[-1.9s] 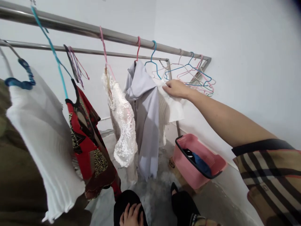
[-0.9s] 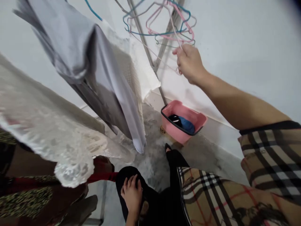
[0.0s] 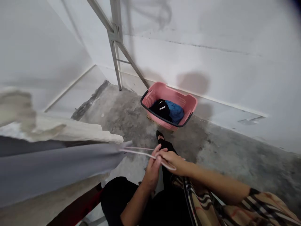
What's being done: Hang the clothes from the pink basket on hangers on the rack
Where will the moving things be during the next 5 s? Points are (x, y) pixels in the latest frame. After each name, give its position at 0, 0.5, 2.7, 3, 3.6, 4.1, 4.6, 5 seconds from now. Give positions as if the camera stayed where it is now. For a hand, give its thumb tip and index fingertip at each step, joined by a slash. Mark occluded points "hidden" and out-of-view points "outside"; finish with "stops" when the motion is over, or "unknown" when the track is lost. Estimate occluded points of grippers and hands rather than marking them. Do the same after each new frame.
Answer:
pale pink wire hanger: (147, 153) (139, 144) hidden hidden hidden hidden hidden hidden
black top with white lace collar: (161, 109) (159, 108) outside outside outside outside outside outside
left hand: (157, 155)/(159, 146) (143, 141)/(150, 143) unknown
right hand: (159, 161)/(155, 160) (166, 114)/(163, 112) unknown

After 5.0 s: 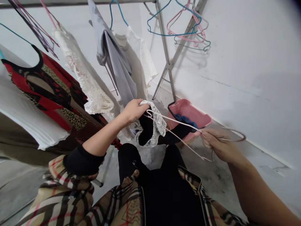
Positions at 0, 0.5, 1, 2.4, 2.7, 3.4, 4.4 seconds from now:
pale pink wire hanger: (187, 132) (182, 137) (176, 126) (152, 123) (151, 124) (145, 129) (150, 135)
black top with white lace collar: (153, 129) (151, 135) (160, 133) (150, 144) (149, 144) (146, 146) (149, 149)
left hand: (149, 106)/(147, 111) (152, 113)/(152, 116) (155, 119)/(157, 109) (130, 126)/(132, 120) (129, 127)/(131, 122) (124, 133)/(127, 125) (126, 143)/(129, 140)
right hand: (201, 134)/(192, 135) (181, 132)/(176, 136) (176, 119)/(176, 123) (188, 126)/(185, 122) (191, 124)/(190, 120) unknown

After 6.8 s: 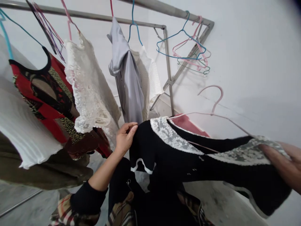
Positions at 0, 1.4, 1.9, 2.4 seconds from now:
pale pink wire hanger: (212, 129) (153, 32) stops
black top with white lace collar: (193, 160) (162, 78) stops
blue wire hanger: (182, 44) (180, 43) (180, 42) (194, 76)

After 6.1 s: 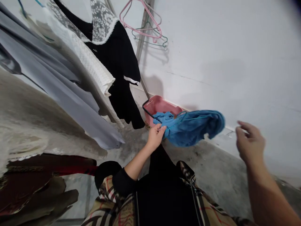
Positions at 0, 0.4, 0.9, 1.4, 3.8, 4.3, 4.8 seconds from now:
blue wire hanger: (179, 122) (192, 126) (192, 149) (191, 127) (153, 133) (152, 139) (158, 129)
blue ruffled garment: (188, 127) (169, 129) (167, 130) (166, 128) hidden (105, 134) (135, 138)
left hand: (166, 127)/(162, 133) (168, 128)/(161, 135) (165, 138)/(159, 144) (164, 139)/(160, 145) unknown
right hand: (231, 128)/(228, 124) (188, 134)/(187, 128) (196, 139)/(194, 143) (181, 116)/(179, 117) (134, 127)/(138, 121) (135, 132)/(137, 131) (144, 114)/(145, 114)

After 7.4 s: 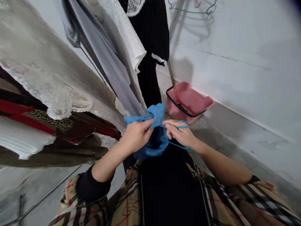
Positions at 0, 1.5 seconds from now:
blue wire hanger: (167, 133) (146, 119)
blue ruffled garment: (151, 131) (154, 137)
left hand: (153, 127)/(157, 125) (127, 131)/(130, 124)
right hand: (166, 124)/(160, 128) (182, 118)/(182, 115)

